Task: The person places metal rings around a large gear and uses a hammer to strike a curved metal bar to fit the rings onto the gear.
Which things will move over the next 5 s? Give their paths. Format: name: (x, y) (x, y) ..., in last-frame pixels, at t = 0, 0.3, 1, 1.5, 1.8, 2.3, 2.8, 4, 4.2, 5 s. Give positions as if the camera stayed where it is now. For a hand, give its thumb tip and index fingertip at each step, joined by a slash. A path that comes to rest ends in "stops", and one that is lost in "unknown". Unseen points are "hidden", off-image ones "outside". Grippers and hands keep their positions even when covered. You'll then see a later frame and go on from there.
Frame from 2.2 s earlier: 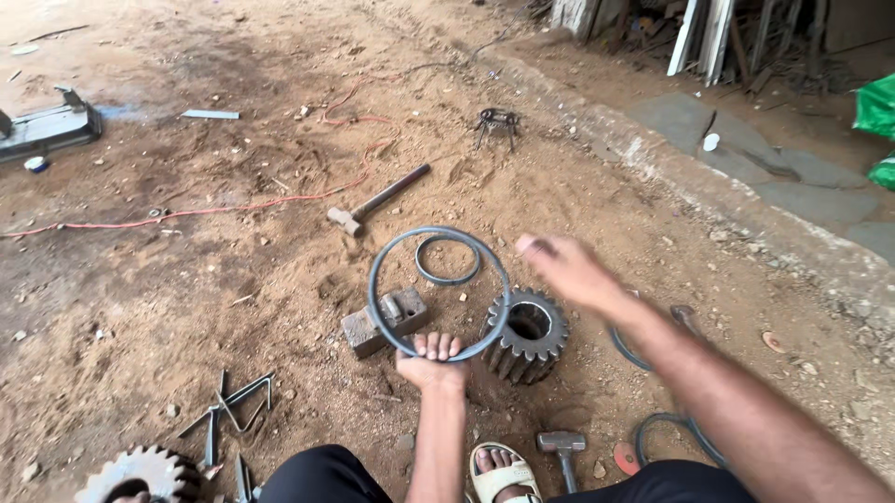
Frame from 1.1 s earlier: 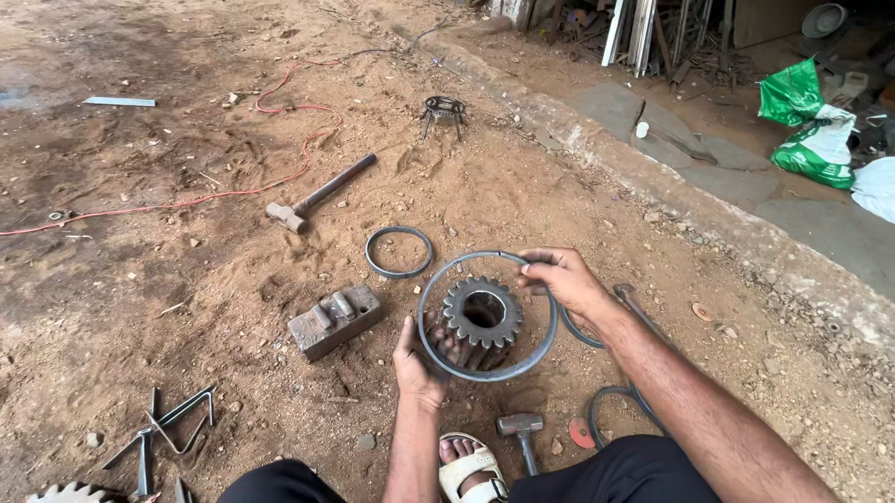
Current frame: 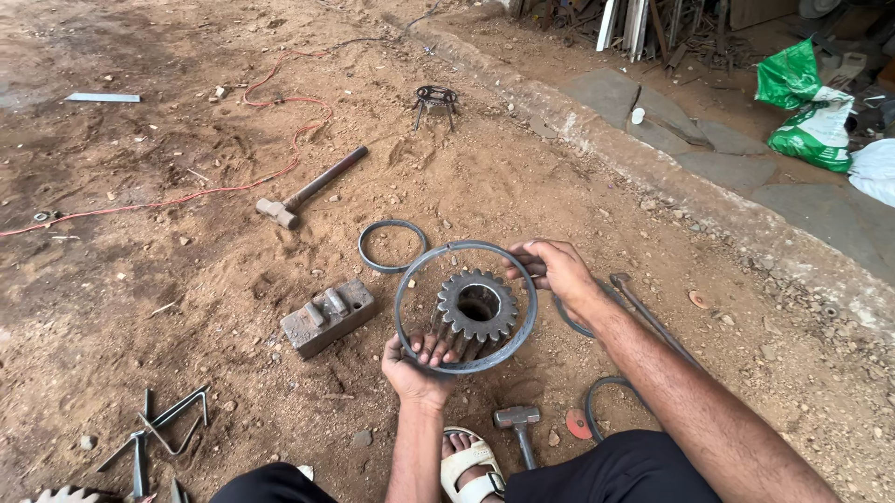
large gray metal ring: (466, 306) (466, 311) (481, 310) stops
left hand: (396, 331)/(410, 347) (380, 333)/(414, 327) (388, 340)/(438, 323) (379, 340)/(434, 323) (380, 341)/(434, 322) (361, 354)/(413, 310) (355, 354)/(407, 305) (359, 359)/(409, 309) (359, 357)/(409, 309) (360, 357)/(417, 310)
right hand: (532, 244)/(510, 253) (529, 249)/(512, 256) (544, 243)/(529, 259) (549, 249)/(533, 262) (551, 251)/(536, 268) stops

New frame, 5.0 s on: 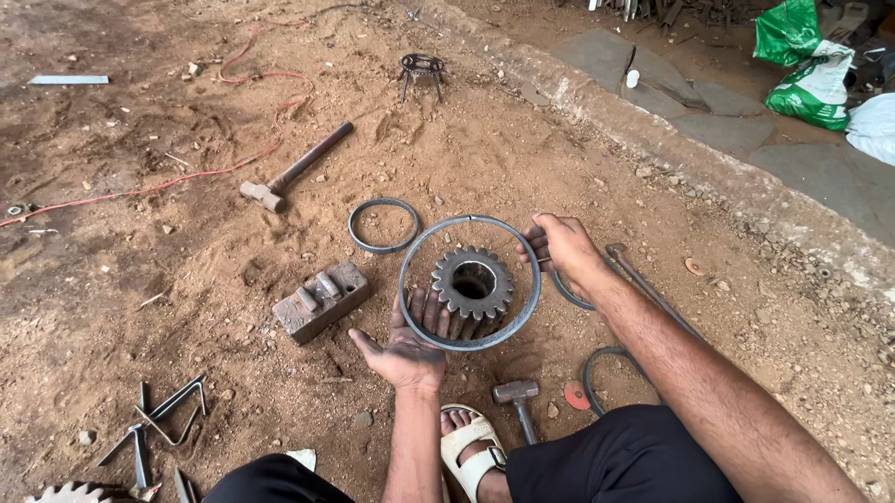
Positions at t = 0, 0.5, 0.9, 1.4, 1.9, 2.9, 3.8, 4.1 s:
large gray metal ring: (470, 282) (471, 285) (470, 283) (471, 288) (452, 282) (463, 280) (463, 249) (465, 255)
left hand: (348, 336)/(404, 287) (349, 338)/(404, 289) (346, 337)/(404, 287) (375, 310)/(417, 312) (364, 318)/(399, 338) (359, 329)/(409, 291) (404, 243)/(413, 264) (412, 252)/(421, 269)
right hand: (540, 218)/(526, 238) (542, 218)/(527, 240) (543, 217)/(528, 237) (576, 196)/(560, 221) (542, 194)/(507, 232) (551, 195)/(516, 237) (518, 440)/(539, 444) (520, 482)/(540, 476)

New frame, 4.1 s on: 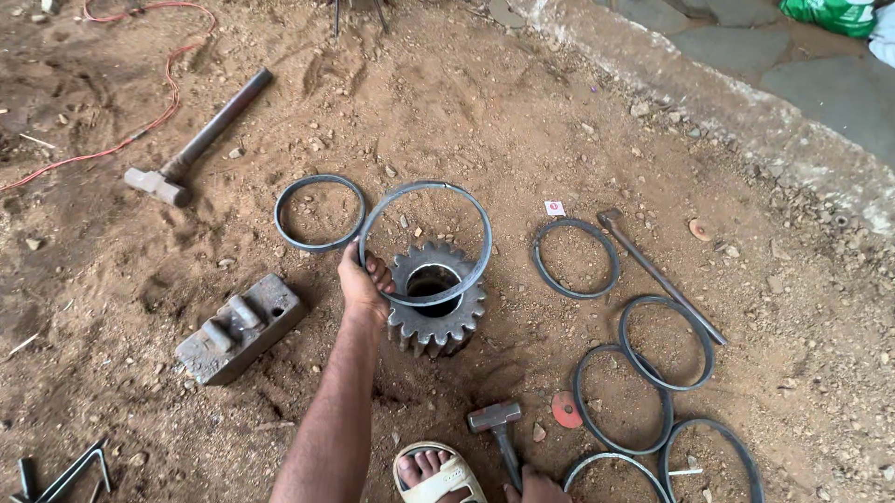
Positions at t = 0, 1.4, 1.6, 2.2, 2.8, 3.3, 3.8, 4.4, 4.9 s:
large gray metal ring: (425, 243) (451, 251) (452, 248) (449, 253) (447, 246) (451, 244) stops
small metal-handled hammer: (503, 442) (493, 328) (494, 331) (504, 314) (509, 320) (546, 284) (511, 294) (497, 319) (496, 321)
left hand: (354, 244)/(366, 269) (391, 248)/(394, 257) (393, 232)/(396, 248) (404, 228)/(400, 248) (381, 241)/(395, 271) (397, 229)/(404, 251) (410, 215)/(407, 244) (422, 206)/(413, 235) (438, 205)/(426, 237)
right hand: (505, 486)/(528, 474) (509, 362)/(495, 384) (512, 367)/(501, 389) (510, 349)/(497, 372) (521, 363)/(502, 377) (538, 337)/(514, 342) (503, 332)/(492, 349) (508, 362)/(500, 385) (502, 355)/(498, 383)

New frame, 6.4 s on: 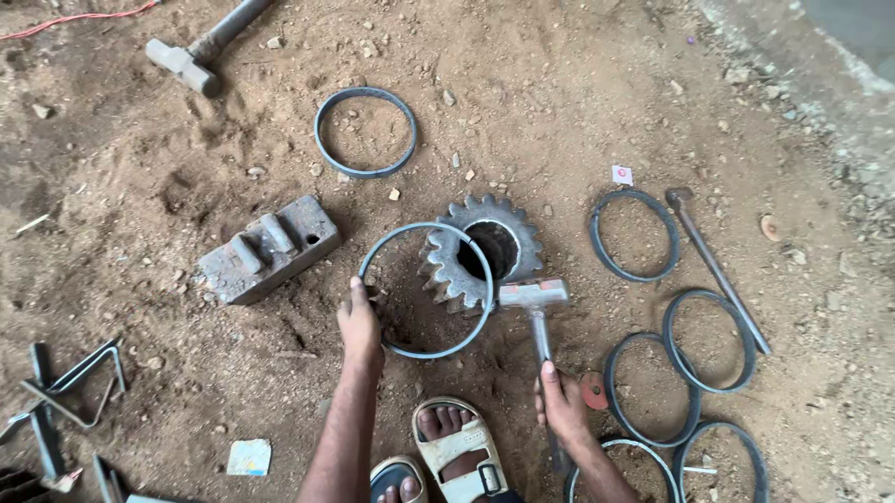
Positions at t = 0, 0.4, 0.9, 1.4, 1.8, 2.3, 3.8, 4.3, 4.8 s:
large gray metal ring: (425, 289) (431, 292) (437, 294) (432, 306) (404, 297) (404, 308) (577, 415) (589, 404) (582, 401)
small metal-handled hammer: (540, 331) (584, 306) (552, 338) (548, 341) (545, 335) (541, 292) (572, 465) stops
left hand: (354, 282)/(375, 293) (362, 276)/(380, 293) (372, 295)/(393, 311) (369, 308)/(388, 326) (343, 249)/(351, 274) (344, 255)/(345, 280) (371, 420)/(420, 315) (415, 411)/(455, 332) (419, 396)/(460, 360)
right hand: (549, 368)/(539, 391) (560, 343)/(572, 345) (556, 377)/(562, 388) (550, 375)/(554, 394) (556, 379)/(552, 395) (555, 335)/(556, 354) outside/(786, 360) outside/(748, 349) outside/(734, 344)

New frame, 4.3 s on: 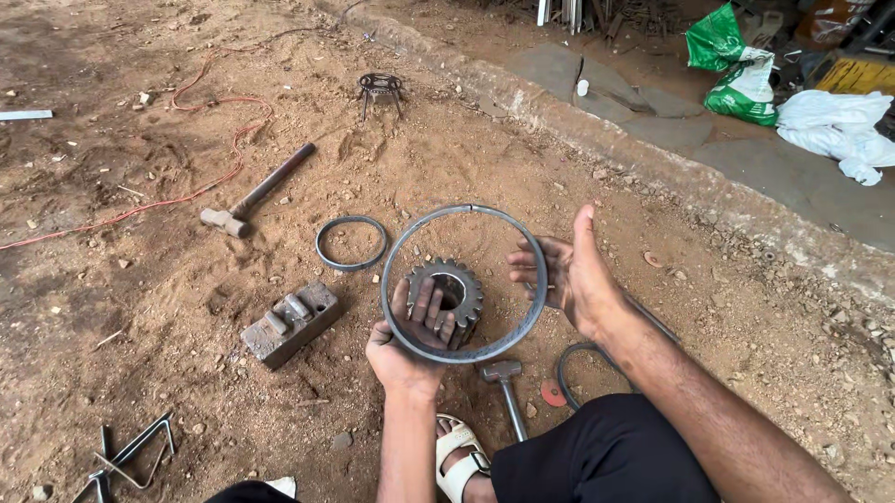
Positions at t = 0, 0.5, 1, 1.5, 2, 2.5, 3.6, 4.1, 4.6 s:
large gray metal ring: (463, 284) (464, 289) (460, 290) (457, 288) (442, 264) (449, 282) (456, 264) (453, 268) (453, 261)
small metal-handled hammer: (509, 397) (509, 397) (509, 397) (509, 397) (509, 397) (519, 409) (503, 295) (507, 330) (491, 355)
left hand: (390, 316)/(405, 277) (393, 320)/(410, 291) (388, 322)/(402, 297) (363, 312)/(388, 294) (384, 272)/(398, 283) (405, 295)/(396, 285) (420, 250)/(419, 270) stops
right hand: (593, 209)/(517, 246) (582, 214)/(519, 251) (578, 215)/(515, 253) (543, 243)/(517, 266) (496, 315)/(494, 315) (521, 441)/(535, 442) (507, 322)/(498, 339) (508, 353)/(502, 378) (501, 375)/(496, 397)

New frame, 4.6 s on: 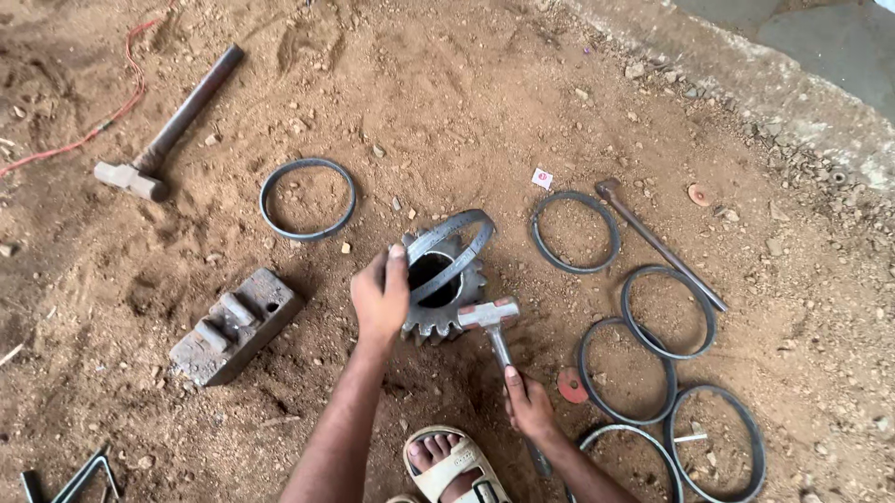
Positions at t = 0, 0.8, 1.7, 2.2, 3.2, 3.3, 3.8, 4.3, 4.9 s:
large gray metal ring: (443, 258) (443, 255) (452, 376) (452, 373) (495, 439) (496, 437) (492, 423) (452, 302) (421, 253)
small metal-handled hammer: (499, 348) (528, 318) outside outside outside outside outside outside (511, 397)
left hand: (395, 255)/(404, 274) (405, 237)/(403, 266) (352, 385)/(370, 424) (317, 415)/(360, 452) (263, 476)/(358, 389) (270, 468)/(361, 387) (310, 428)/(371, 381) (366, 257)/(373, 274) (349, 262)/(360, 274)
right hand: (512, 374)/(506, 396) (523, 344)/(521, 368) (609, 393)/(565, 319) (595, 364)/(579, 309) (875, 358)/(608, 324) (868, 356)/(605, 325) (831, 339)/(594, 335) (654, 242)/(553, 238) (512, 437)/(535, 434)

